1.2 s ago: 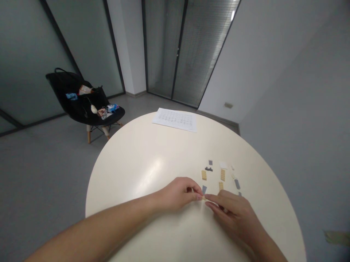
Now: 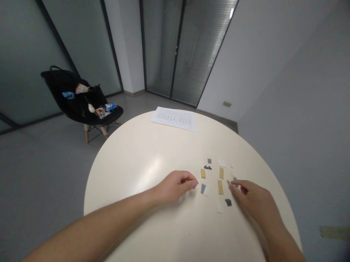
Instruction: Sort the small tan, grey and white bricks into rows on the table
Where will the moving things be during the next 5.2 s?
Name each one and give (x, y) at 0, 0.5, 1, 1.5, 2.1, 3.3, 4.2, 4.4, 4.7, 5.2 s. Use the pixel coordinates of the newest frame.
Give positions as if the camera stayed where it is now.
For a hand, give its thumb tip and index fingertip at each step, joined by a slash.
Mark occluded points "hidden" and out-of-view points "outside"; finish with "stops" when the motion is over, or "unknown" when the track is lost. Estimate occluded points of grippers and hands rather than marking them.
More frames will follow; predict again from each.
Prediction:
left hand: (196, 183)/(197, 187) (197, 183)/(196, 187) (196, 183)/(195, 186) (194, 178)/(191, 182) (176, 163)/(175, 150) (158, 235)/(164, 201) stops
right hand: (232, 184)/(232, 185) (232, 184)/(231, 183) (235, 182)/(234, 181) (238, 182)/(237, 181) (243, 180)/(243, 176) (189, 254)/(192, 219) unknown

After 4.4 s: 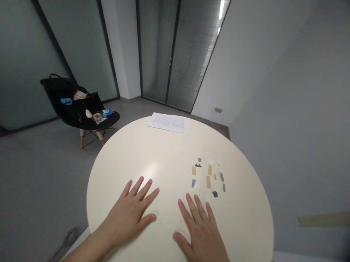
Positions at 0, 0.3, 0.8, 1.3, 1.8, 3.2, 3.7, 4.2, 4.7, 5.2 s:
long grey tile: (222, 177) (222, 177) (222, 177) (222, 177) (208, 173) (196, 171) (196, 171) hidden hidden hidden

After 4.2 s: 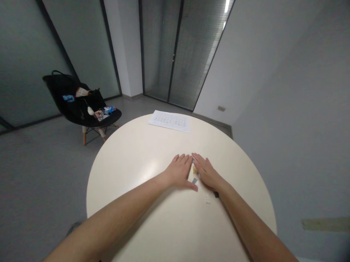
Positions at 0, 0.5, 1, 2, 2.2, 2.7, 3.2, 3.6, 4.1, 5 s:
left hand: (199, 192)/(194, 157) (202, 184)/(202, 169) (165, 164)/(170, 156) (155, 148)/(152, 137) (148, 142)/(148, 132) (144, 158)/(140, 137) (138, 131)/(138, 125) (140, 157)/(145, 147) (137, 161)/(142, 152) (136, 159)/(137, 144)
right hand: (194, 162)/(191, 154) (203, 199)/(209, 173) (170, 160)/(172, 150) (150, 158)/(155, 142) (148, 157)/(155, 138) (143, 151)/(137, 148) (143, 143)/(139, 137) (145, 154)/(148, 142) (146, 144)/(145, 138) (147, 141)/(146, 140)

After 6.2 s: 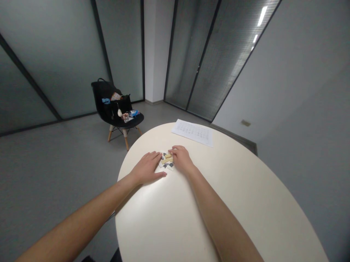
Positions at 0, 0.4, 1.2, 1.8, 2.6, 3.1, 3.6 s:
left hand: (166, 175)/(163, 155) (166, 175)/(164, 156) (172, 171)/(172, 151) (169, 181)/(167, 148) (168, 153)/(168, 146) (171, 160)/(172, 153) (173, 160)/(173, 152)
right hand: (174, 153)/(169, 152) (171, 148)/(169, 149) (172, 165)/(169, 157) (166, 153)/(162, 147) (177, 170)/(179, 156) (179, 167)/(178, 158) (180, 168)/(180, 159)

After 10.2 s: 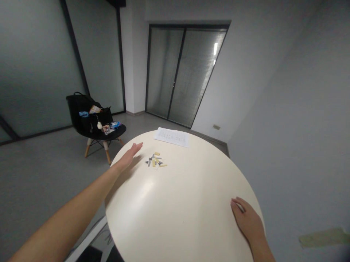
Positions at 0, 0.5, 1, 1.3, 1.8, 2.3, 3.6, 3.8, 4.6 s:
left hand: (134, 145)/(142, 144) (136, 137)/(150, 139) (137, 136)/(151, 139) (127, 142)/(141, 144) (131, 145)/(141, 147) (133, 145)/(142, 148) (149, 145)/(150, 145) (157, 146)/(158, 148) (172, 162)/(175, 169)

